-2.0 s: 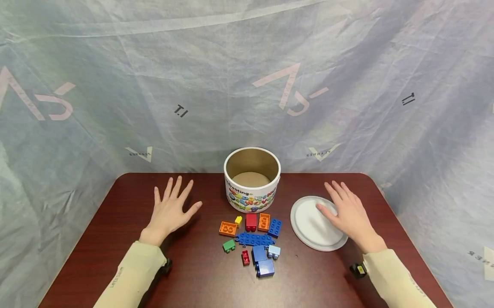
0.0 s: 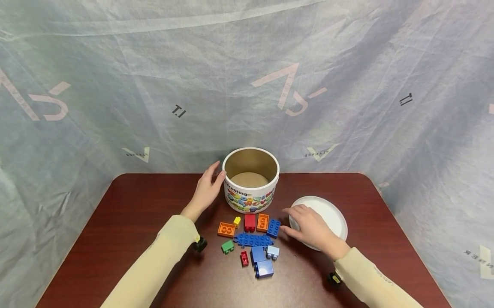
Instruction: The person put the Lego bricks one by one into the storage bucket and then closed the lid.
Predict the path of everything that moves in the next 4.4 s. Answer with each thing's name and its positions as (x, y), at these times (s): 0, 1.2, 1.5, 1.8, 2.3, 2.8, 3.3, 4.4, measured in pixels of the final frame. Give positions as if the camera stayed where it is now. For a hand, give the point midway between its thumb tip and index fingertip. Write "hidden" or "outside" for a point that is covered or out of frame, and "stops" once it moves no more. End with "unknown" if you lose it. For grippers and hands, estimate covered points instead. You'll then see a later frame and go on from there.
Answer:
flat blue rectangular brick: (273, 228) (273, 228) (273, 227) (275, 227) (281, 218) (284, 203) (279, 185) (262, 166)
right hand: (283, 220) (275, 229) (276, 230) (278, 228) (283, 219) (286, 205) (282, 188) (264, 167)

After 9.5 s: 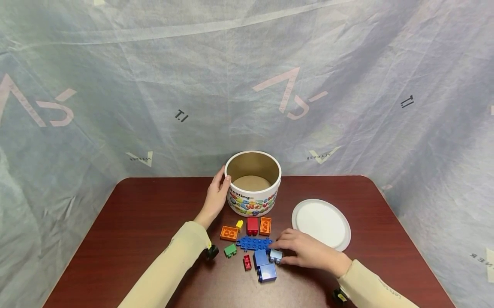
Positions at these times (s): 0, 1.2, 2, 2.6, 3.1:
small light blue brick: (276, 256) (280, 244) (280, 222) (276, 204) (271, 189)
right hand: (274, 256) (281, 244) (280, 222) (277, 204) (272, 191)

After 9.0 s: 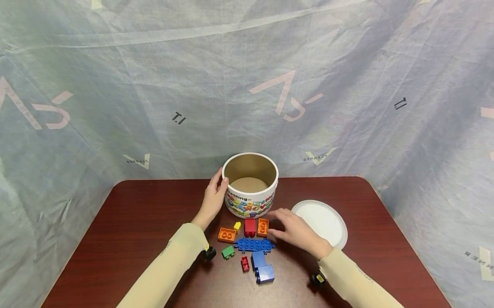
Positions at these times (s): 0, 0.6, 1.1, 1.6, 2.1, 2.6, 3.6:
orange rectangular brick: (262, 228) (263, 227) (263, 227) (266, 224) (269, 222) (272, 210) (267, 181)
right hand: (268, 223) (265, 228) (266, 228) (269, 225) (271, 223) (275, 212) (270, 183)

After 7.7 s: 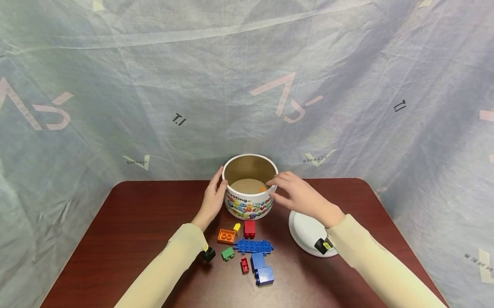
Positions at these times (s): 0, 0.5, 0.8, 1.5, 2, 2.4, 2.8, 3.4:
right hand: (269, 191) (271, 212) (271, 224) (270, 253) (268, 270) (268, 274) (267, 272) (268, 268)

